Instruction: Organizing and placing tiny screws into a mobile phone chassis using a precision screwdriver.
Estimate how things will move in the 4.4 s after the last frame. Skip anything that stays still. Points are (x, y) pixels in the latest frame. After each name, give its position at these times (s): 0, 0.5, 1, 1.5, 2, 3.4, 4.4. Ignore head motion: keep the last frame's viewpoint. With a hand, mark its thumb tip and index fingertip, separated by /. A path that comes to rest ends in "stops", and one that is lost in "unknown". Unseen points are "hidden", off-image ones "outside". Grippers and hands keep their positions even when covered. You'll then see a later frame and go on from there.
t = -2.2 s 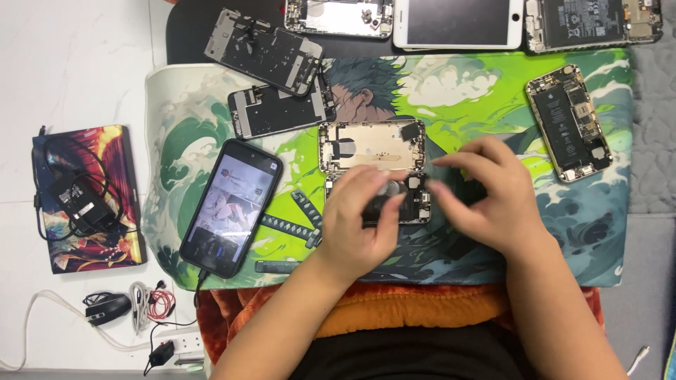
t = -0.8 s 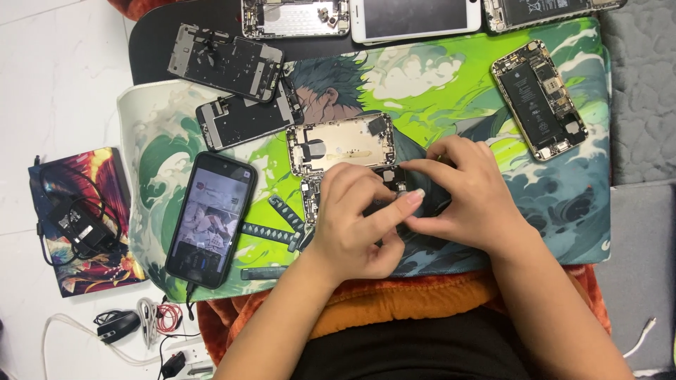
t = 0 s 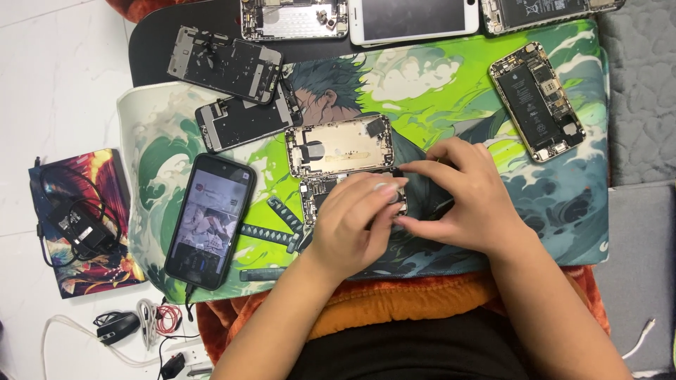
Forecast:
gray precision screwdriver: (391, 195) (371, 194) (320, 189) (297, 187) (376, 175) (403, 184) (296, 186)
left hand: (402, 204)/(400, 186) (383, 199)/(365, 184) (329, 194)/(282, 186) (311, 190)/(258, 187) (390, 181)/(373, 156) (407, 198)/(425, 178) (313, 190)/(252, 189)
right hand: (395, 214)/(404, 167) (400, 195)/(400, 192) (385, 179)/(385, 179) (363, 153)/(360, 152) (396, 214)/(405, 169) (395, 221)/(411, 168) (357, 159)/(355, 159)

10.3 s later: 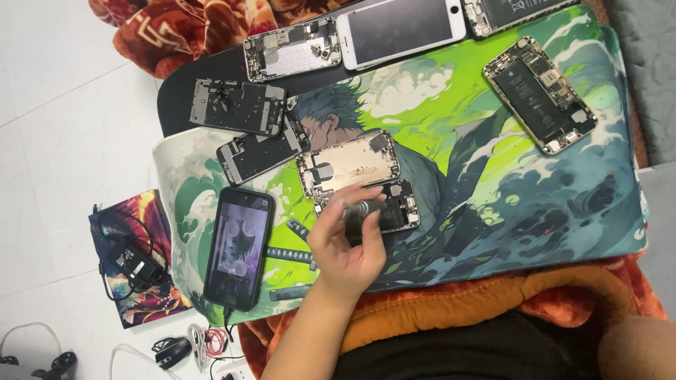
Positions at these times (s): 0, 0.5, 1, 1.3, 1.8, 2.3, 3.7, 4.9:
gray precision screwdriver: (361, 208) (399, 213) (408, 209) (398, 208) (412, 218) (414, 213) (398, 205) (401, 205)
left hand: (373, 210)/(338, 200) (412, 218)/(399, 206) (412, 216)/(406, 205) (408, 216)/(405, 210) (402, 229)/(433, 221) (393, 235)/(426, 215) (406, 211)/(400, 193) (408, 217)/(416, 202)

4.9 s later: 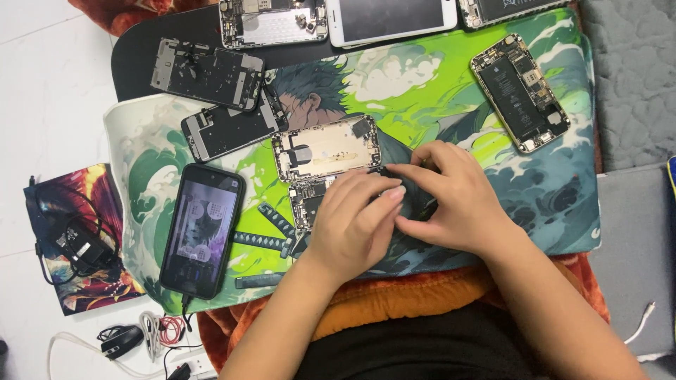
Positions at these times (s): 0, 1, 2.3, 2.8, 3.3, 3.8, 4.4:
gray precision screwdriver: (389, 194) (281, 205) (376, 197) (382, 211) (389, 209) (364, 197) (359, 196)
left hand: (394, 207)/(406, 191) (298, 209)/(233, 217) (384, 204)/(382, 181) (368, 237)/(399, 216) (370, 235)/(402, 211) (377, 204)/(362, 180) (372, 202)/(355, 180)
right hand: (392, 211)/(393, 168) (349, 161)/(345, 161) (386, 217)/(388, 165) (386, 217)/(390, 166) (388, 215)/(390, 166) (387, 218)/(387, 173) (391, 204)/(391, 189)

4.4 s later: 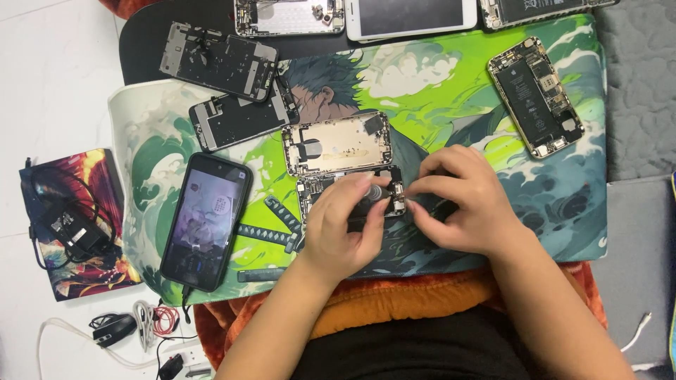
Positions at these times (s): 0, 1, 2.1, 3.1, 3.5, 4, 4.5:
gray precision screwdriver: (375, 193) (395, 191) (396, 197) (394, 195) (395, 197) (401, 204) (390, 197)
left hand: (387, 200)/(373, 176) (400, 206)/(406, 187) (396, 205)/(406, 183) (399, 204)/(402, 179) (400, 205)/(405, 182) (389, 224)/(421, 204) (395, 206)/(398, 181)
right hand: (404, 203)/(404, 188) (399, 215)/(404, 166) (399, 214)/(405, 166) (404, 214)/(405, 177) stops

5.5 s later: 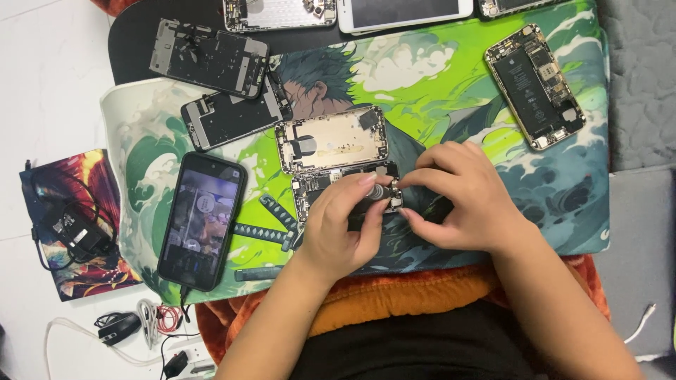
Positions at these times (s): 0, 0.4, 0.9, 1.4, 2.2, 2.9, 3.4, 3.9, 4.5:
gray precision screwdriver: (376, 191) (355, 196) (291, 190) (264, 185) (265, 181) (266, 178) (259, 176) (269, 216) (270, 219)
left hand: (385, 199)/(377, 177) (367, 198)/(337, 180) (310, 194)/(245, 191) (283, 188)/(213, 185) (284, 186)/(228, 175) (286, 184)/(232, 170) (279, 182)/(222, 168) (286, 216)/(247, 213) (294, 223)/(246, 213)
right hand: (401, 210)/(400, 183) (396, 193)/(393, 190) (362, 144)/(362, 145) (353, 146)/(351, 146) (353, 188)/(349, 142) (351, 193)/(348, 155) (368, 150)/(368, 144) (393, 150)/(405, 156) (389, 218)/(393, 164)

